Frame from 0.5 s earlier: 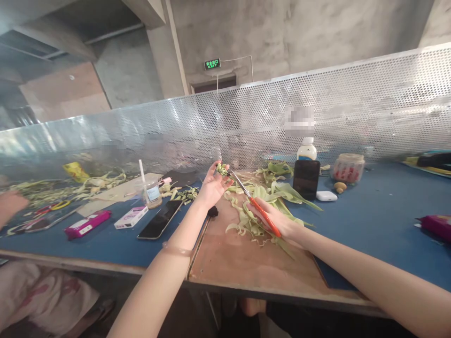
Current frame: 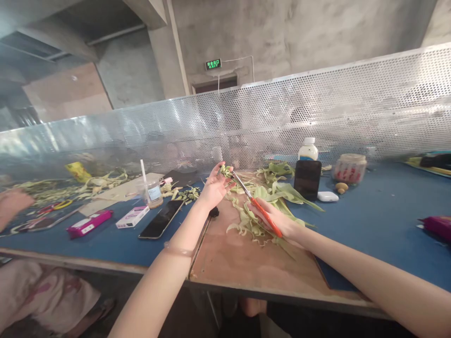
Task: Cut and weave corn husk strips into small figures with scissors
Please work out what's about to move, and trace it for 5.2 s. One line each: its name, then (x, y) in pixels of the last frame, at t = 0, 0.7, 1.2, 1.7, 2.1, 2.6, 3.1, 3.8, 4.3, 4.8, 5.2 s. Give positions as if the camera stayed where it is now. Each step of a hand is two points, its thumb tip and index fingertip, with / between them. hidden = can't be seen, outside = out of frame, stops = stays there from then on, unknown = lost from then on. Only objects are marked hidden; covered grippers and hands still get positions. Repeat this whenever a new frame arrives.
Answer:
small woven corn husk figure: (227, 172) (225, 171) (225, 171) (225, 172) (225, 171) (221, 170) (220, 168) (221, 169) (218, 169) (220, 171) (222, 172)
left hand: (226, 177)/(223, 164) (225, 177)/(221, 164) (225, 177)/(222, 163) (226, 177)/(222, 163) (225, 177)/(221, 164) (222, 175)/(217, 162) (220, 174)/(215, 163) (221, 173)/(216, 164) (218, 171)/(216, 164) (221, 174)/(218, 169) (223, 176)/(219, 170)

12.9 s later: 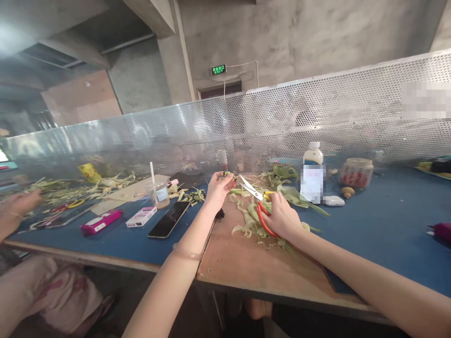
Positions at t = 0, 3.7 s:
scissors with red and yellow handles: (262, 199) (272, 217)
small woven corn husk figure: (228, 175) (239, 186)
left hand: (232, 177)/(224, 176) (237, 185)/(245, 178)

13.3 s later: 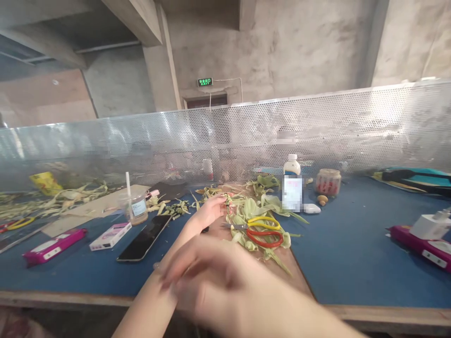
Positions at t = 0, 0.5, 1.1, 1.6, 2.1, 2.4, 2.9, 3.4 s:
scissors with red and yellow handles: (256, 230) (256, 231) (252, 205) (255, 205) (277, 190) (259, 203) (254, 208) (254, 208)
small woven corn husk figure: (228, 201) (222, 198) (213, 188) (211, 190) (215, 192) (217, 193) stops
left hand: (226, 199)/(232, 195) (224, 199)/(227, 193) (214, 190)/(214, 185) (213, 189)/(209, 192) (219, 192)/(215, 193) (220, 193)/(216, 194) (223, 194)/(220, 195) (224, 195)/(220, 195)
right hand: (188, 304)/(161, 311) (257, 236)/(255, 226) (258, 213)/(257, 202) (256, 212)/(259, 200) (269, 194)/(276, 186) (260, 210)/(262, 198) (255, 216)/(258, 204) (254, 215)/(258, 204)

